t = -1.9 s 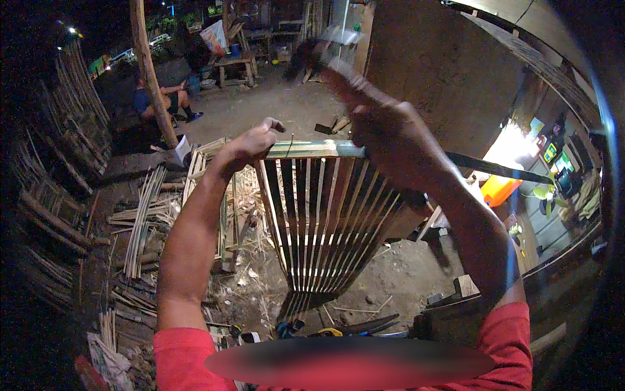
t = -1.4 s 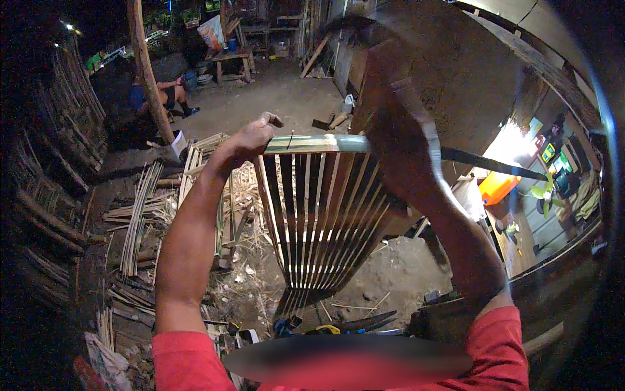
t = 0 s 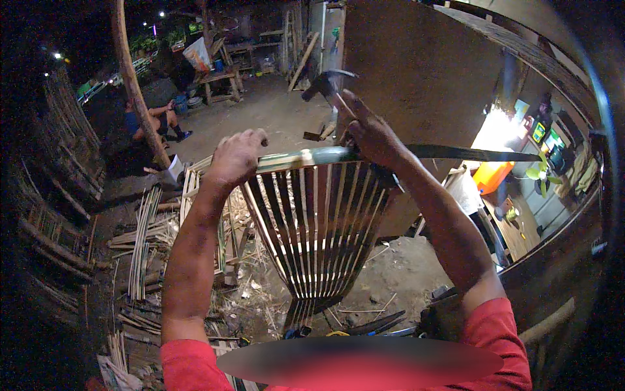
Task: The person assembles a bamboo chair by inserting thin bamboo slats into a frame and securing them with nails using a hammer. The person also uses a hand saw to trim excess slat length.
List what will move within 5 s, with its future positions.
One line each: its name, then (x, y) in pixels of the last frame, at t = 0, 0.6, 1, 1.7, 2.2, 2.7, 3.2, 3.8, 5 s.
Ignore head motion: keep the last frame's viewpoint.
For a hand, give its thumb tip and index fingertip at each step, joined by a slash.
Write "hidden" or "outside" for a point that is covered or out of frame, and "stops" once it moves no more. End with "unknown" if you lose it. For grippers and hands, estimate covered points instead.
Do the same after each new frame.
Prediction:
claw hammer: (337, 103) (347, 109) (368, 111) (426, 154) (457, 108) (443, 107) (458, 89) (450, 125) (447, 89)
slatted bamboo panel: (314, 225) (340, 222) (340, 222) (357, 217) (354, 216) (351, 214) (350, 214) (352, 219) (340, 219)
long green bamboo strip: (435, 152) (441, 152) (449, 152) (459, 154) (486, 154) (485, 154) (492, 156) (486, 154) (497, 150)
left hand: (262, 150)/(267, 139) (343, 132)/(341, 133) (342, 132)/(342, 134) (383, 131)/(387, 129) (364, 139)/(384, 133) (362, 139)/(382, 133) (365, 139)/(381, 135) (378, 153)/(375, 141) (361, 158)/(358, 144)
right hand: (345, 126)/(339, 93) (349, 122)/(348, 100) (356, 136)/(358, 118) (435, 181)/(428, 154) (462, 154)/(462, 107) (452, 149)/(445, 109) (441, 146)/(435, 113) (456, 145)/(449, 120) (454, 123)/(447, 92)

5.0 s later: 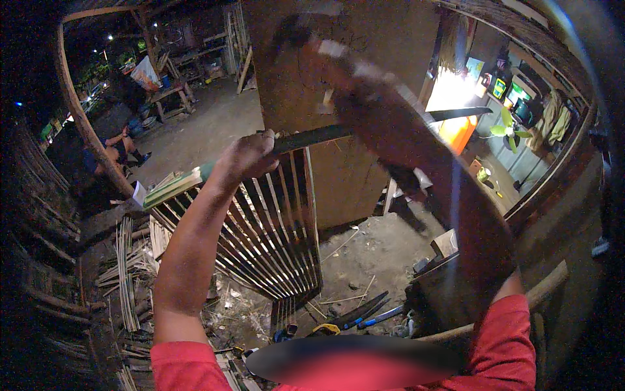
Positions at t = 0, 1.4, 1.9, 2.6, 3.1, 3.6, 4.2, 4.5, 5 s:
claw hammer: (322, 61) (309, 110) (250, 120) (262, 115) (367, 222) (361, 316) (387, 387) stops
slatted bamboo panel: (266, 225) (261, 239) (238, 242) (216, 266) (220, 242) (313, 258) (298, 278) (307, 279) (246, 242)
long green bamboo strip: (435, 115) (388, 128) (326, 135) (274, 164) (320, 140) hidden hidden hidden hidden
left hand: (273, 157)/(268, 143) (293, 168)/(285, 140) (222, 186)/(221, 181) (227, 362)/(221, 363) (275, 192)/(269, 167) (329, 190)/(329, 165) (307, 249)/(311, 244) (307, 252)/(311, 248) (316, 262)/(314, 259)
right hand: (339, 100)/(326, 64) (306, 146)/(305, 119) (247, 143)/(250, 135) (234, 174)/(229, 162) (338, 234)/(334, 223) (324, 328)/(325, 330) (328, 325)/(333, 328) (324, 331)/(322, 333) (339, 335)/(337, 335)

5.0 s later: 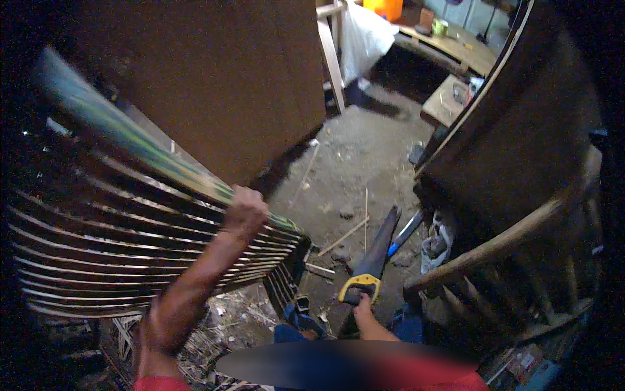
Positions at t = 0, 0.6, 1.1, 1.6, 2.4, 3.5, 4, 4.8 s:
yellow-handled hand saw: (373, 259) (451, 208) hidden hidden hidden hidden hidden hidden
slatted bamboo panel: (146, 235) (34, 270) (106, 276) (101, 303) (75, 344) (85, 317) (96, 349) (99, 378)
right hand: (361, 289)/(357, 288) (391, 365)/(401, 355) unknown

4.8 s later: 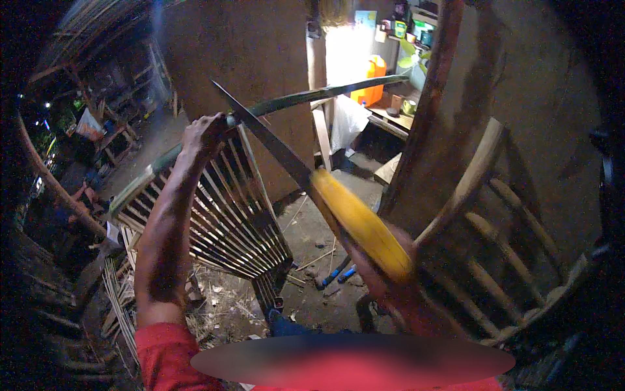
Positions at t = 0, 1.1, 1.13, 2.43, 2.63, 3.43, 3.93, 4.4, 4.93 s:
yellow-handled hand saw: (308, 181) (289, 186) (293, 198) (326, 253) stops
slatted bamboo panel: (220, 210) (199, 221) (197, 223) (195, 245) (203, 233) (260, 191) (199, 218) (214, 238) (243, 232)
long green bamboo strip: (317, 95) (294, 246) stops
left hand: (223, 132)/(221, 123) (182, 152)/(184, 134) (180, 152)/(183, 133) (226, 251)/(229, 239) (202, 243)/(209, 224) (191, 241)/(188, 219) (199, 274)/(194, 267) (203, 271)/(195, 266) (262, 349)/(261, 354)
right hand: (329, 241)/(333, 219) (306, 222)/(305, 221) (313, 230)/(311, 230) (324, 258)/(324, 248) (331, 260)/(329, 251) (288, 208)/(284, 210) (255, 201)/(252, 199) (267, 228)/(269, 219) (275, 214)/(274, 206)

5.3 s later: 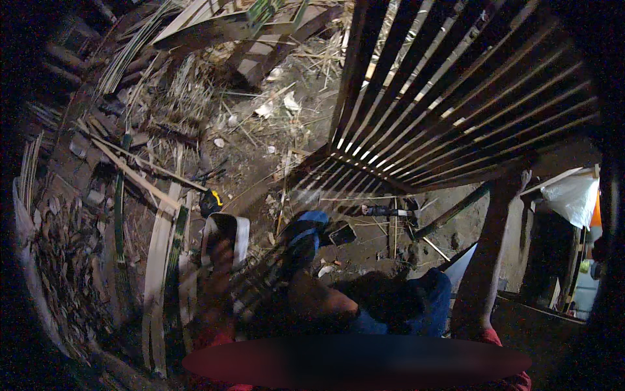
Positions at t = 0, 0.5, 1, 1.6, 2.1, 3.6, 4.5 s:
claw hammer: (388, 211) (388, 211) (405, 210) (408, 225) (472, 202) hidden hidden
slatted bamboo panel: (439, 103) (422, 93) (412, 85) (415, 63) (424, 51) hidden hidden
long green bamboo strip: (451, 212) (451, 212) (451, 212) (451, 212) (491, 170) hidden hidden
left hand: (232, 253)/(224, 253) (242, 181)/(233, 177) (303, 56)/(292, 54) (306, 42)/(295, 41) (308, 25)/(300, 25) unknown
right hand: (520, 164)/(520, 152) (506, 154)/(511, 145) (396, 194)/(396, 199) (398, 218)/(401, 217) (455, 201)/(456, 198) unknown

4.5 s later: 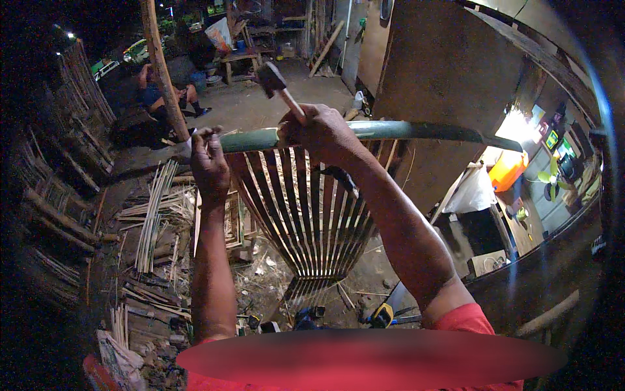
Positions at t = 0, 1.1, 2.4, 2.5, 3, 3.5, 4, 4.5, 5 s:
claw hammer: (293, 106) (302, 98) (251, 63) (251, 79) (252, 97) (284, 96) (283, 95) (281, 96) (273, 99)
slatted bamboo panel: (308, 205) (300, 208) (301, 198) (298, 200) (301, 202) (302, 206) (300, 204) (297, 204) (291, 204)
long green bamboo strip: (371, 130) (371, 128) (331, 127) (390, 119) (410, 120) (363, 124) (363, 122) (361, 123) (356, 124)
left hand: (213, 135)/(215, 133) (211, 115)/(213, 105) (243, 119)/(249, 123) (243, 125)/(247, 126) (244, 121)/(249, 124) (239, 122)/(248, 125) (232, 128)/(242, 128) (223, 134)/(238, 125) (226, 132)/(241, 125)
right hand: (285, 127)/(290, 131) (289, 109)/(295, 114) (260, 85)/(268, 75) (264, 102)/(277, 94) (274, 114)/(281, 109) (288, 117)/(288, 103) (289, 111)/(295, 107) (289, 111)/(299, 110) (297, 109)/(305, 107)

